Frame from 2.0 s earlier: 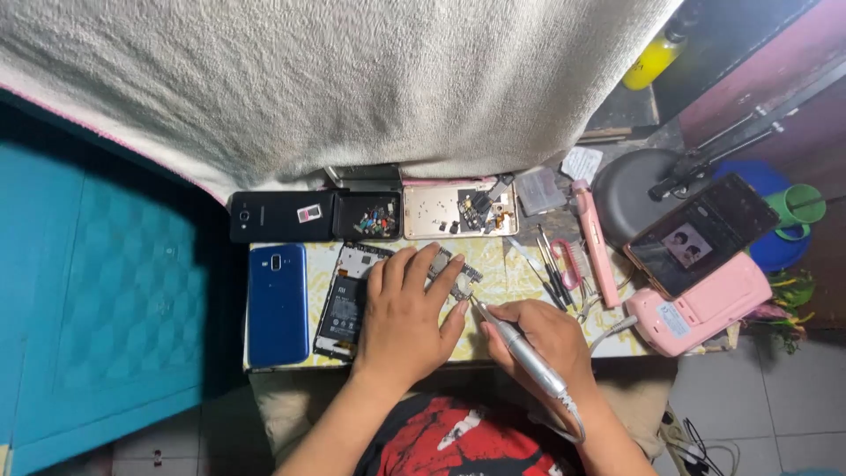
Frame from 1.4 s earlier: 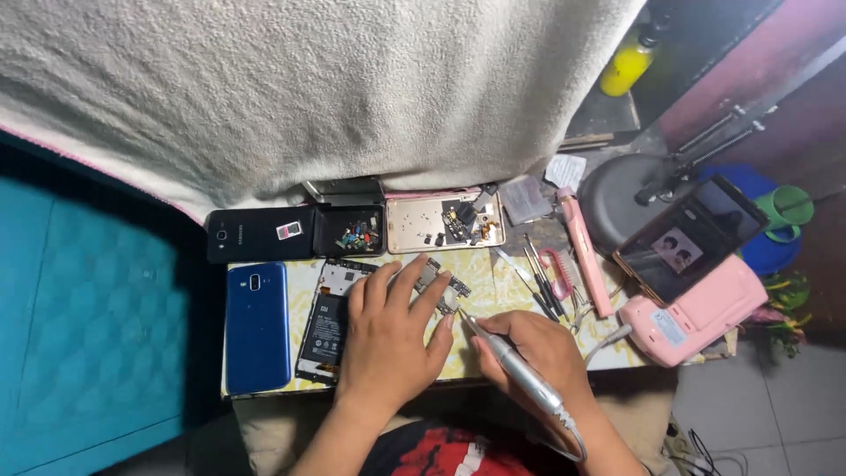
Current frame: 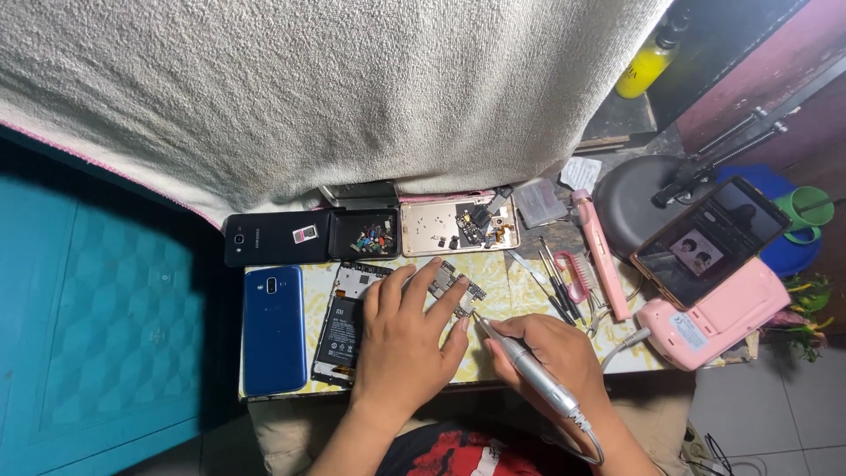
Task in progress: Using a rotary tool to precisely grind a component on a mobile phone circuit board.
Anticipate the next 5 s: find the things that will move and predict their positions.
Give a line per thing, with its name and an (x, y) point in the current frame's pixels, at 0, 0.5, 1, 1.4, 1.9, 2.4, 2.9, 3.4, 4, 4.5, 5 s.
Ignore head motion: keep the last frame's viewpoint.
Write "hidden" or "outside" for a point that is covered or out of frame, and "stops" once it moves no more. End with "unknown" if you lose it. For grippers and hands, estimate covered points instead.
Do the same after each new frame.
silver rotary tool handpiece: (533, 372) (530, 371) (531, 372) (531, 371) (530, 358) stops

